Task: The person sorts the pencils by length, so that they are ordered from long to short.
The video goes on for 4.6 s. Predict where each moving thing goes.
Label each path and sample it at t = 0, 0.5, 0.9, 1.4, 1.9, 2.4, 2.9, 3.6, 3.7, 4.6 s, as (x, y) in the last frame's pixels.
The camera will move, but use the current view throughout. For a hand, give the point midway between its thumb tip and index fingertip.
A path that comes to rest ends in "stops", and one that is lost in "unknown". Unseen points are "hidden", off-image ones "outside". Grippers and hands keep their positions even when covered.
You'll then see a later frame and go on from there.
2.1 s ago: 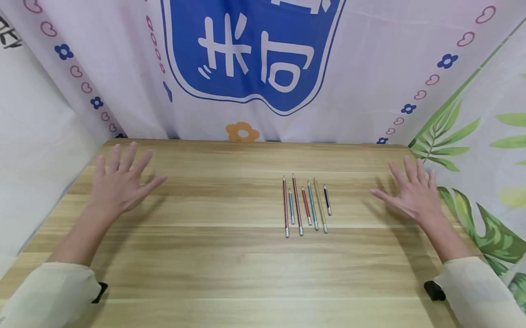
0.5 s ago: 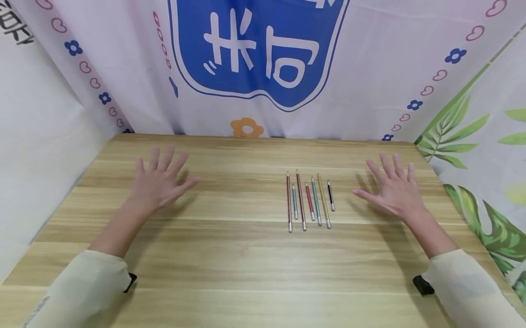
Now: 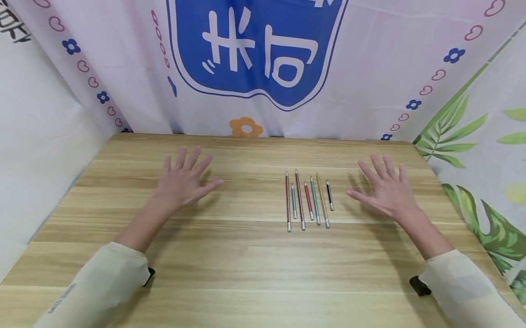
left hand: (209, 169) (230, 176) unknown
right hand: (347, 177) (339, 181) (336, 182) (333, 182) unknown

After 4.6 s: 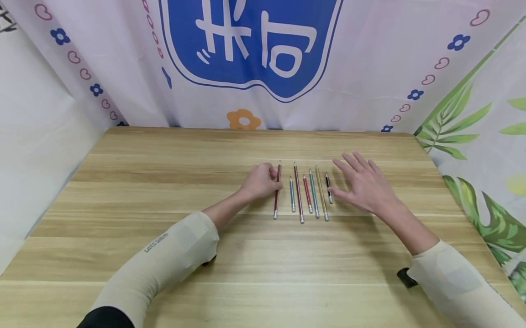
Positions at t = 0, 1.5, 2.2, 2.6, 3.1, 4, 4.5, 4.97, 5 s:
long red striped pencil: (278, 190) (274, 187) (265, 185) (258, 186) (250, 185) (237, 184) (224, 184) (216, 184) (215, 184)
left hand: (272, 183) (270, 181) (262, 178) (256, 179) (248, 178) (234, 176) (220, 176) (212, 176) (212, 176)
right hand: (324, 174) (316, 176) (310, 178) (307, 178) (305, 177) (303, 177) (301, 179) stops

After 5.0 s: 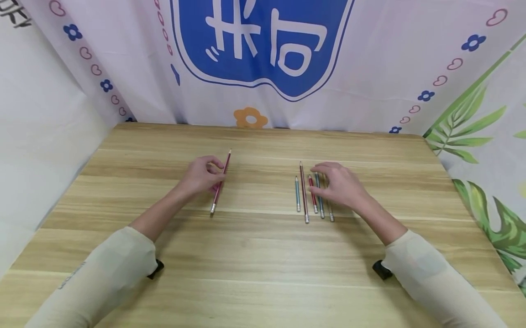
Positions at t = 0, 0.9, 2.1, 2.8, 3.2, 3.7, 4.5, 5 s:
long red striped pencil: (221, 181) (210, 184) (197, 188) (196, 189) stops
left hand: (218, 174) (207, 175) (195, 180) stops

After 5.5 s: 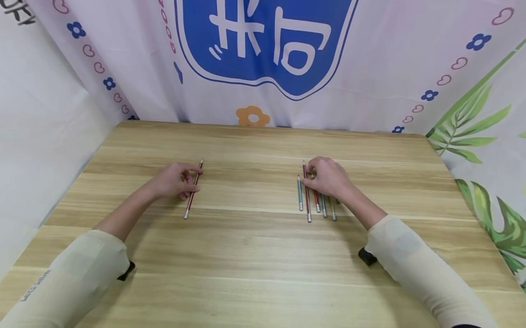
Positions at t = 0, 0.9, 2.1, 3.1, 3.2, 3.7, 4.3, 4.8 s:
long red striped pencil: (307, 190) (312, 189) (315, 186) (315, 183) (315, 183) (312, 182) (306, 183) (303, 183)
right hand: (297, 178) (302, 174) (300, 171) (301, 166) (301, 165) (299, 163) (293, 163) (290, 163)

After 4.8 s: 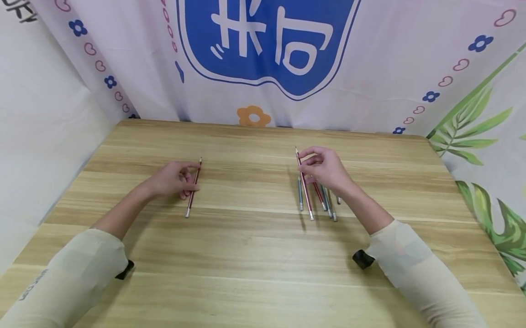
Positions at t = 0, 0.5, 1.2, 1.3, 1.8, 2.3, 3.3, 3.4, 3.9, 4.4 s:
long red striped pencil: (304, 183) (299, 183) (288, 186) (286, 186) (282, 185) (275, 186) (262, 188) (260, 188) (253, 190) (249, 188)
right hand: (291, 163) (286, 163) (273, 166) (272, 165) (268, 165) (260, 166) (247, 168) (245, 168) (238, 169) (235, 169)

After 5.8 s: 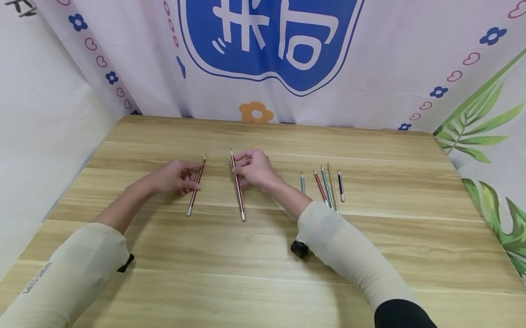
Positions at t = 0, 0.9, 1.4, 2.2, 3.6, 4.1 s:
long red striped pencil: (238, 185) (225, 183) (221, 184) (214, 185) stops
right hand: (226, 166) (219, 163) (214, 164) (209, 166) stops

